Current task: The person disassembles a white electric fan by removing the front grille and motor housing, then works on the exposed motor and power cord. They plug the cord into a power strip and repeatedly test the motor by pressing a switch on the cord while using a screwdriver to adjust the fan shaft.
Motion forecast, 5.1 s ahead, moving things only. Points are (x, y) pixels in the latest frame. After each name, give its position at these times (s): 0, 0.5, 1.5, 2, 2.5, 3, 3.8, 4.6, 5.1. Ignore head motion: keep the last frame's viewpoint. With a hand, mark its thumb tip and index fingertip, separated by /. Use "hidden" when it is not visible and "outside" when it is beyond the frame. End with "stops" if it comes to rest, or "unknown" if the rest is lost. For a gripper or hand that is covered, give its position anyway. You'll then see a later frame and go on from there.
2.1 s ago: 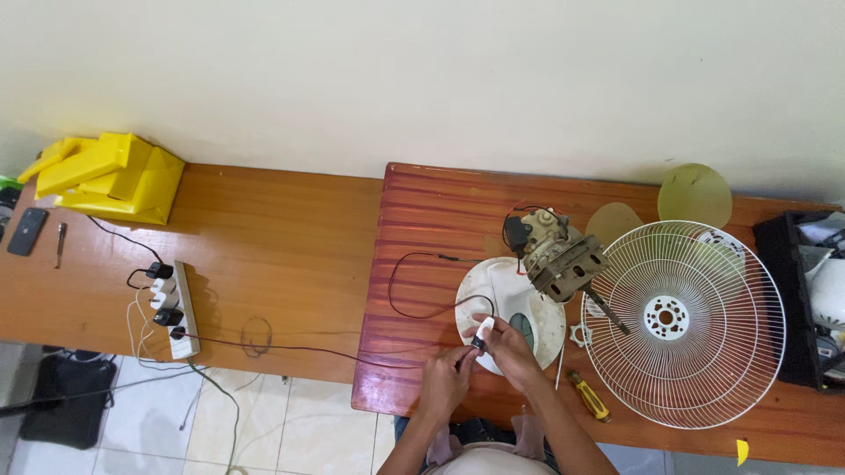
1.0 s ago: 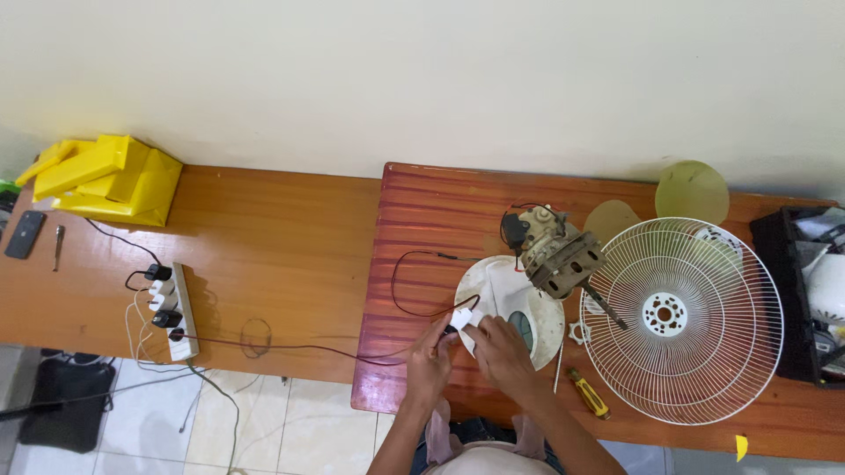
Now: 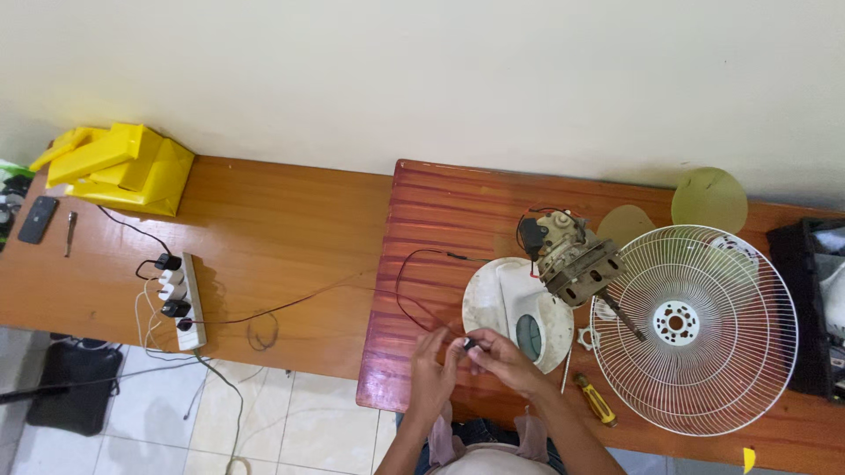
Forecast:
left hand: (459, 340)/(456, 329) (466, 342)/(480, 338) (457, 332)/(472, 330) (468, 335)/(483, 335) (470, 338)/(486, 338) (493, 355)/(481, 325) (483, 340)/(482, 334) (466, 357)/(473, 333) (459, 354)/(461, 327)

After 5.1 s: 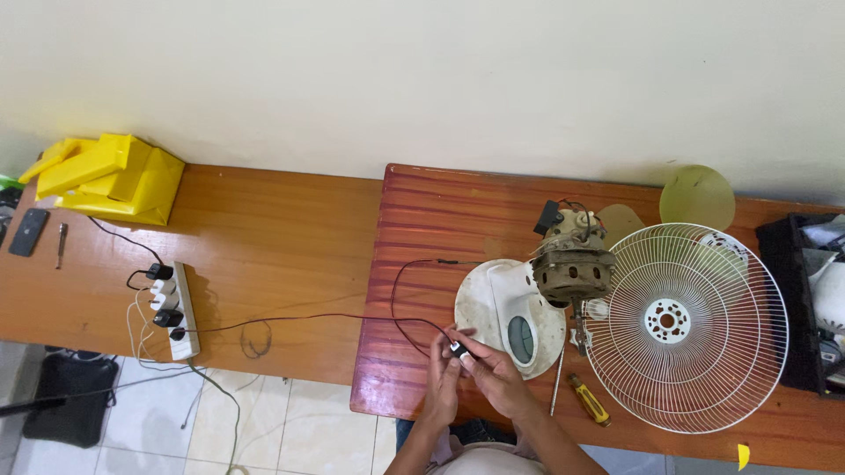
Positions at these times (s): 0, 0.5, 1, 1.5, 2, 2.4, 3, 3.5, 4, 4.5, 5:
white inline switch on power cord: (461, 352) (469, 355) (466, 356) (472, 349) (466, 350) (470, 344) (467, 350) (466, 353) (458, 378) (468, 378) (469, 348)
left hand: (452, 356)/(454, 329) (460, 367)/(451, 353) (454, 366)/(451, 355) (456, 359)/(452, 347) (454, 355)/(452, 354) (451, 355)/(448, 351) (455, 358)/(450, 352) (445, 354)/(446, 352) (450, 339)/(456, 338) (436, 364)/(428, 340) (446, 372)/(432, 332)
right hand: (467, 360)/(454, 336) (471, 364)/(461, 339) (469, 369)/(461, 341) (477, 355)/(463, 333) (466, 362)/(457, 333) (471, 358)/(465, 331) (467, 366)/(463, 337) (473, 361)/(462, 346) (466, 384)/(452, 374) (472, 389)/(463, 368) (469, 363)/(465, 337)

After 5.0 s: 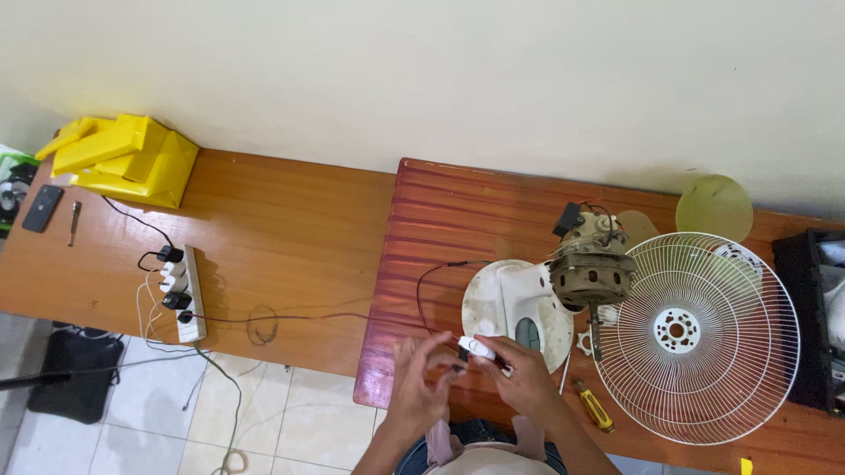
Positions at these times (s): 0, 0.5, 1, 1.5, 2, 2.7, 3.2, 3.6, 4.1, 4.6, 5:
white inline switch on power cord: (477, 348) (478, 358) (480, 357) (476, 348) (479, 353) (481, 361) (483, 361) (483, 359) (483, 361) (472, 366) (471, 364)
strip of black electrical tape: (463, 354) (460, 370) (463, 371) (470, 365) (470, 367) (472, 372) (472, 376) (473, 375) (473, 377) (463, 383) (455, 388)
left hand: (454, 371)/(442, 330) (466, 394)/(446, 371) (467, 395)/(454, 382) (470, 395)/(469, 384) (471, 399)/(468, 386) (470, 394)/(469, 385) (469, 398)/(467, 387) (469, 396)/(467, 387) (472, 397)/(468, 389) (462, 387)/(465, 388) (449, 378)/(440, 373)
right hand: (477, 363)/(474, 337) (488, 363)/(472, 345) (487, 358)/(473, 346) (484, 347)/(472, 338) (487, 351)/(472, 343) (473, 361)/(468, 348) (479, 369)/(472, 349) (480, 367)/(472, 347) (482, 367)/(472, 348) (469, 375)/(458, 355) (477, 378)/(464, 349)

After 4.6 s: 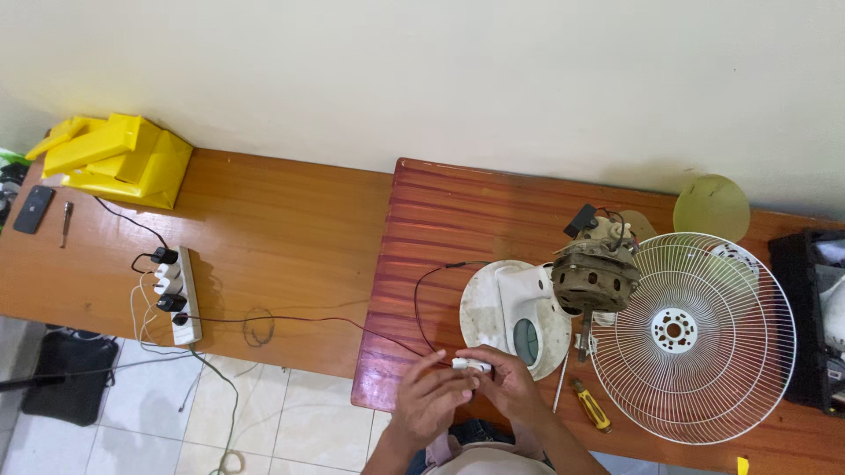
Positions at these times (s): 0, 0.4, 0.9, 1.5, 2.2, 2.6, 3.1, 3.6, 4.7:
white inline switch on power cord: (471, 365) (470, 364) (474, 373) (473, 383) (470, 389) (475, 395) (475, 412) stops
strip of black electrical tape: (463, 383) (454, 388) (456, 388) (458, 388) (454, 385) (458, 395) (467, 421) (466, 406) (457, 412)
left hand: (462, 387)/(465, 389) (448, 378)/(439, 374) (462, 407)/(462, 402) (452, 381)/(451, 367) (449, 375)/(444, 365) (454, 385)/(442, 376) (466, 410)/(470, 404) (463, 395)/(461, 380) (449, 404)/(435, 382)
right hand: (469, 375)/(457, 355) (477, 378)/(464, 349) (478, 390)/(467, 355) (488, 396)/(466, 362) (465, 405)/(455, 363) (484, 386)/(459, 383) (471, 410)/(457, 399) (476, 411)/(461, 401) (483, 415)/(470, 399)

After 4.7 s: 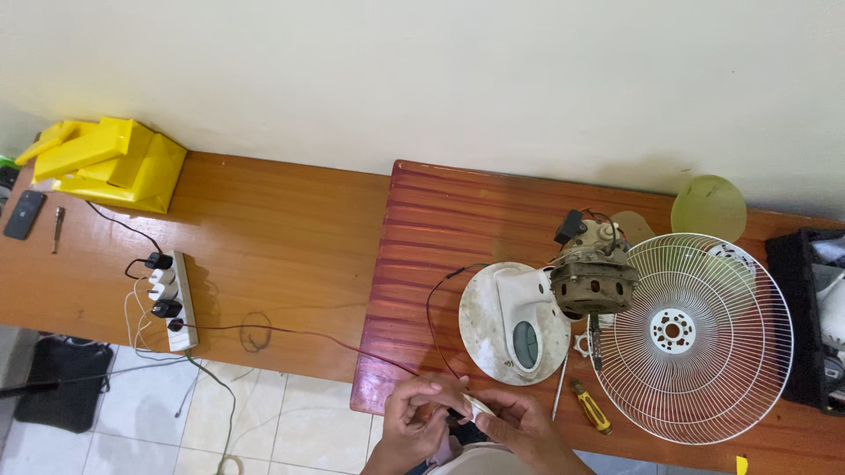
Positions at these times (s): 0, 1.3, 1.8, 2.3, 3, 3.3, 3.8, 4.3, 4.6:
white inline switch on power cord: (478, 410) (484, 403) (470, 398) (455, 362) (437, 359) (438, 358) (447, 393) (477, 366) (477, 367)
strip of black electrical tape: (457, 414) (418, 450) (439, 415) (459, 383) (448, 395) (446, 398) hidden hidden hidden
left hand: (448, 406)/(435, 385) (442, 446)/(463, 443) (452, 407)/(461, 371) (448, 380)/(444, 361) (429, 375)/(421, 356) (431, 379)/(421, 357) (435, 409)/(429, 380) (440, 380)/(430, 360) (453, 376)/(451, 351)
right hand: (483, 416)/(469, 400) (478, 408)/(471, 391) (469, 413)/(459, 380) (484, 392)/(490, 368) (464, 409)/(460, 407) (462, 418)/(460, 417) (464, 411)/(463, 366) (469, 379)/(474, 358) (473, 380)/(476, 359)

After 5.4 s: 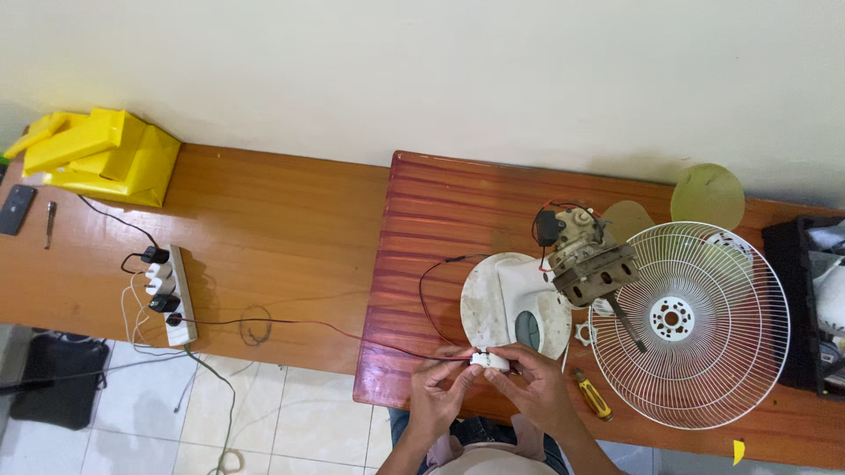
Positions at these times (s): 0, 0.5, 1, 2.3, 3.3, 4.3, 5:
white inline switch on power cord: (490, 360) (485, 363) (484, 366) (489, 360) (485, 373) (477, 365) (460, 375)
left hand: (477, 370)/(475, 354) (475, 370)/(469, 351) (473, 371)/(470, 354) (480, 369)/(474, 352) (467, 375)/(472, 357) (474, 375)/(470, 353) (473, 386)/(445, 351)
right hand: (489, 375)/(489, 351) (488, 378)/(483, 351) (489, 380)/(484, 352) (489, 375)/(490, 346) (477, 385)/(480, 359) (484, 383)/(472, 352) (476, 399)/(469, 359)

